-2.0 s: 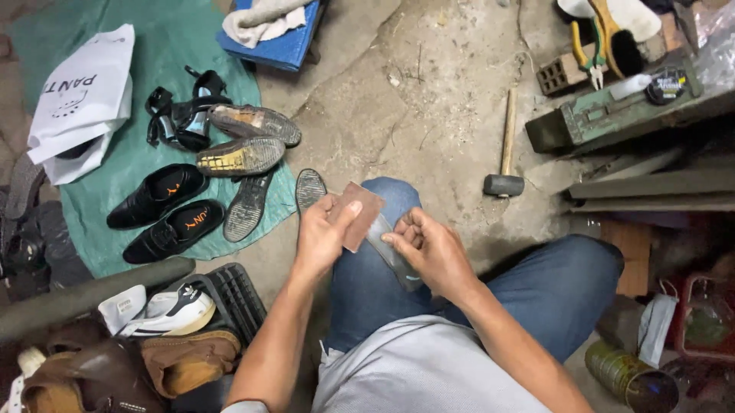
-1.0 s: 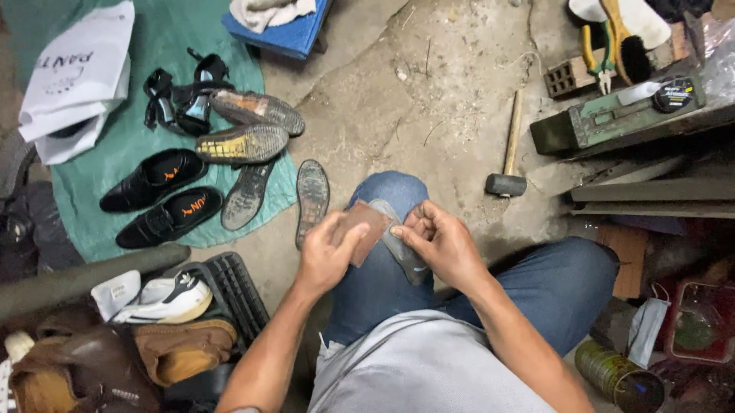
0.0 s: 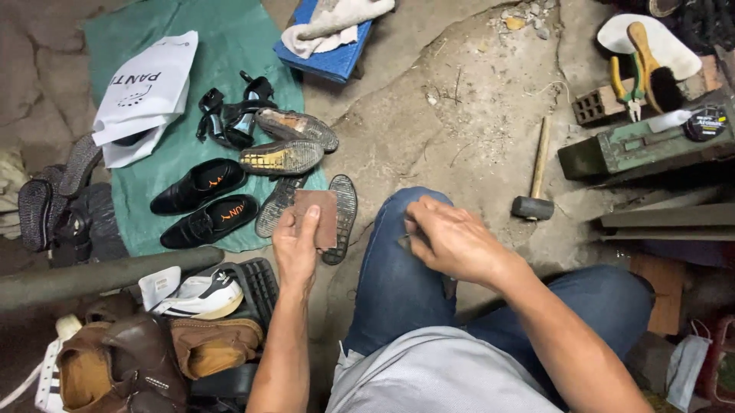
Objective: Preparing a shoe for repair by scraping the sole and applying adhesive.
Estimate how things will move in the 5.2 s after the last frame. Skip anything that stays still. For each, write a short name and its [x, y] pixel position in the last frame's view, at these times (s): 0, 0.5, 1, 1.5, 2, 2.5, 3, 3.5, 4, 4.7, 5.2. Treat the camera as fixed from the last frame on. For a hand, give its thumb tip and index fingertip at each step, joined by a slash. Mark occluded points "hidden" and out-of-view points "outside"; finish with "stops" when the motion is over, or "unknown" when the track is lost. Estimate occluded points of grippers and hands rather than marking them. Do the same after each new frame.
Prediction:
brown sandpaper piece: [316, 218] [294, 206] [360, 227] [372, 237] [373, 277] [296, 175] [246, 116] [251, 113] [252, 88] [357, 206] [412, 239]
gray rubber sole strip: [413, 243] [395, 233] [419, 244] [427, 262] [400, 262] [298, 148] [285, 156] stops
gray rubber sole strip with blue spot: [248, 108] [248, 108] [248, 108] [248, 108] [248, 108] [248, 108] [248, 108] [263, 103] [270, 72] [400, 212] [440, 239]
left hand: [314, 204]/[312, 213] [290, 196]/[289, 213] [362, 221]/[340, 216] [373, 230]/[373, 228] [375, 277]/[361, 273] [293, 171]/[289, 183] [236, 112]/[242, 117] [240, 108]/[244, 114] [239, 84]/[241, 86] [341, 199]/[339, 203] [417, 235]/[406, 235]
right hand: [417, 244]/[414, 233] [429, 240]/[433, 237] [455, 267]/[450, 270] [475, 286]/[477, 298] [411, 273]/[414, 275] [367, 233]/[370, 229] [366, 218]/[367, 218] [370, 204]/[371, 205] [372, 203]/[373, 200] [414, 223]/[407, 209] [458, 261]/[447, 270]

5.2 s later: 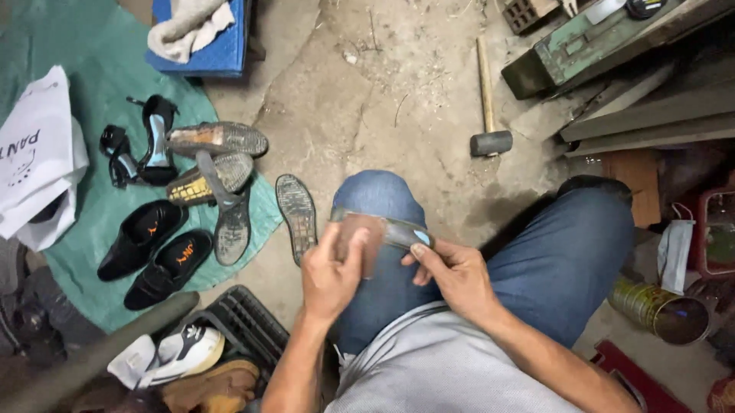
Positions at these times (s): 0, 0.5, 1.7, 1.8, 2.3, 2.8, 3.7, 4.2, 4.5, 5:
brown sandpaper piece: [361, 243] [337, 245] [322, 261] [326, 262] [316, 253] [341, 255] [341, 248] [347, 245] [284, 260] [377, 303]
gray rubber sole strip with blue spot: [390, 232] [396, 243] [395, 246] [398, 246] [394, 251] [397, 249] [368, 240] [373, 248] [371, 251] [399, 283]
left hand: [363, 237]/[353, 241] [346, 233]/[338, 236] [335, 245]/[321, 243] [338, 245]/[323, 245] [321, 238]/[311, 234] [347, 248]/[327, 241] [344, 239]/[340, 242] [351, 236]/[346, 235] [288, 246]/[267, 245] [389, 310]/[385, 292]
right hand: [416, 247]/[409, 258] [434, 256]/[425, 263] [440, 258]/[433, 262] [441, 255]/[435, 259] [438, 259]/[432, 263] [438, 251]/[435, 260] [389, 244]/[386, 247] [391, 250]/[387, 252] [409, 250]/[406, 256] [398, 279]/[400, 287]

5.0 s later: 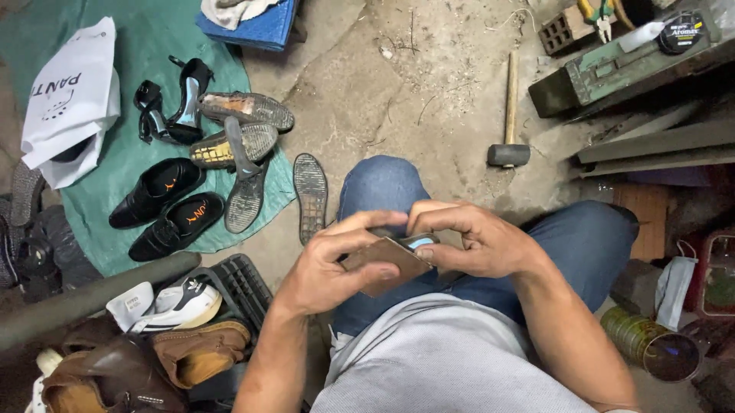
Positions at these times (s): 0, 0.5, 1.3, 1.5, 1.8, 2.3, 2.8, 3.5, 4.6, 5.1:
brown sandpaper piece: [388, 264] [349, 217] [330, 202] [359, 213] [351, 216] [313, 195] [348, 210] [336, 203] [324, 198] [297, 196]
gray rubber sole strip with blue spot: [416, 242] [382, 226] [387, 229] [395, 239] [390, 237] [390, 232] [390, 233] [382, 224] [390, 223] [424, 214]
left hand: [400, 272]/[398, 255] [354, 200]/[350, 204] [331, 193]/[326, 200] [360, 207]/[355, 208] [351, 207]/[346, 215] [311, 182]/[308, 190] [357, 195]/[348, 194] [339, 185]/[335, 185] [330, 186]/[329, 194] [295, 183]/[293, 196]
right hand: [412, 244]/[413, 253] [388, 249]/[379, 238] [411, 251]/[407, 251] [417, 252]/[411, 250] [418, 250]/[414, 247] [400, 235]/[414, 242] [397, 237]/[410, 242] [395, 235]/[383, 217] [402, 233]/[409, 222] [431, 222]/[427, 204]

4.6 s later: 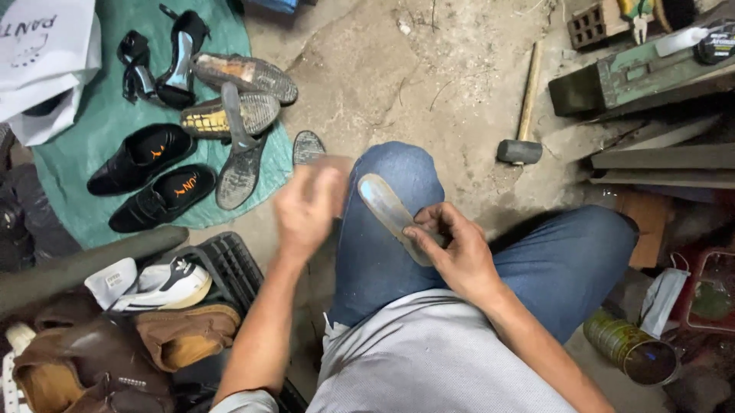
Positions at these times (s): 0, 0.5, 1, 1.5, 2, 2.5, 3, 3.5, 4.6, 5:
brown sandpaper piece: [327, 186] [296, 183] [357, 222] [314, 224] [251, 189] [195, 115] [253, 127] [298, 136] stops
gray rubber sole strip with blue spot: [394, 217] [429, 209] [393, 222] [397, 240] [232, 162] [271, 143] stops
black adhesive can: hidden hidden hidden hidden hidden [613, 231] [613, 231] [613, 223] [558, 247] [558, 247]
round black can lid: hidden hidden hidden hidden hidden [616, 229] [616, 229] [618, 223] [563, 247] [563, 247]
small green-handled scissors: hidden hidden hidden hidden hidden hidden [623, 240] [623, 240] [571, 281] [598, 314]
left hand: [338, 175]/[335, 183] [300, 169]/[296, 183] [368, 214]/[355, 217] [320, 214]/[335, 207] [253, 186]/[251, 169] [168, 102]/[170, 121] [270, 133]/[278, 123] [310, 111]/[312, 102] [508, 169]/[505, 148] [464, 151]/[458, 136]
right hand: [410, 232]/[419, 220] [440, 221]/[437, 201] [397, 236]/[391, 235] [399, 255]/[383, 243] [364, 253]/[353, 253] [532, 240]/[526, 227] [652, 282]/[649, 271] [582, 221]/[654, 219] [556, 286]/[563, 285] [606, 337]/[611, 336]

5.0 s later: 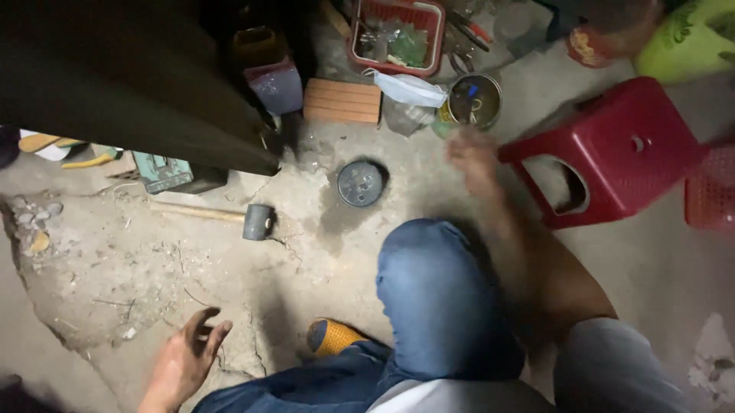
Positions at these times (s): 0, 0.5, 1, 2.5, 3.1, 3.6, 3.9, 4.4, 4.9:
black adhesive can: [361, 186] [361, 186] [361, 186] [220, 269] [244, 262] [251, 262] [257, 266] [260, 297] [220, 390]
round black can lid: [361, 182] [361, 182] [361, 182] [227, 239] [245, 235] [248, 239] [255, 247] [246, 294] [223, 245]
light blue face mask: [409, 89] [409, 89] [337, 152] [157, 412] stops
small green-handled scissors: [431, 150] [477, 115] hidden [476, 120] stops
left hand: [228, 324]/[222, 315] [204, 384]/[194, 379] [276, 260]/[275, 255] [177, 321]/[131, 303] [186, 306]/[183, 276] [190, 294]/[198, 266] [191, 289]/[207, 260] [198, 303]/[242, 281] outside/[104, 380]
right hand: [460, 140]/[460, 132] [491, 118]/[501, 118] [357, 155]/[354, 156] [135, 295]/[139, 235] [195, 273]/[179, 240] [203, 289]/[172, 253] [219, 298]/[182, 262] [240, 348]/[184, 331] [172, 210]/[130, 250]

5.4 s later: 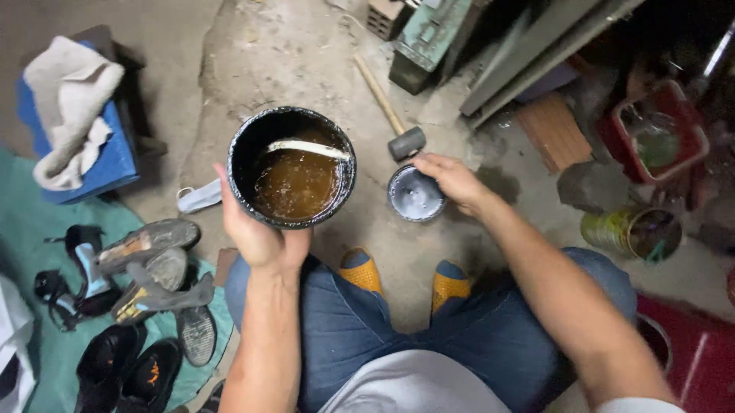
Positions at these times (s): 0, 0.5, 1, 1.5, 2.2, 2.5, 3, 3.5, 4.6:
black adhesive can: [292, 169] [343, 181] [386, 159] [416, 163] [402, 153] [401, 150] [375, 164] [356, 170] [363, 161]
round black can lid: [417, 193] [428, 204] stops
white-handled glue brush: [308, 148] [359, 169] [398, 147] [421, 163] [386, 130] [365, 129] [348, 151] [339, 150] [365, 167]
left hand: [219, 167]/[251, 135] [260, 151]/[322, 140] [363, 157]/[360, 150] [419, 158]/[418, 153] [394, 135]/[378, 134] [371, 130]/[360, 133] [347, 148]/[343, 147] [341, 147]/[338, 154] [358, 175]/[357, 179]
right hand: [410, 162]/[406, 162] [421, 146]/[367, 142] [422, 151]/[405, 129] [434, 150]/[420, 130] [429, 146]/[428, 123] [418, 146]/[431, 125] [387, 154]/[401, 155] [376, 174]/[376, 182] [362, 193]/[385, 141]

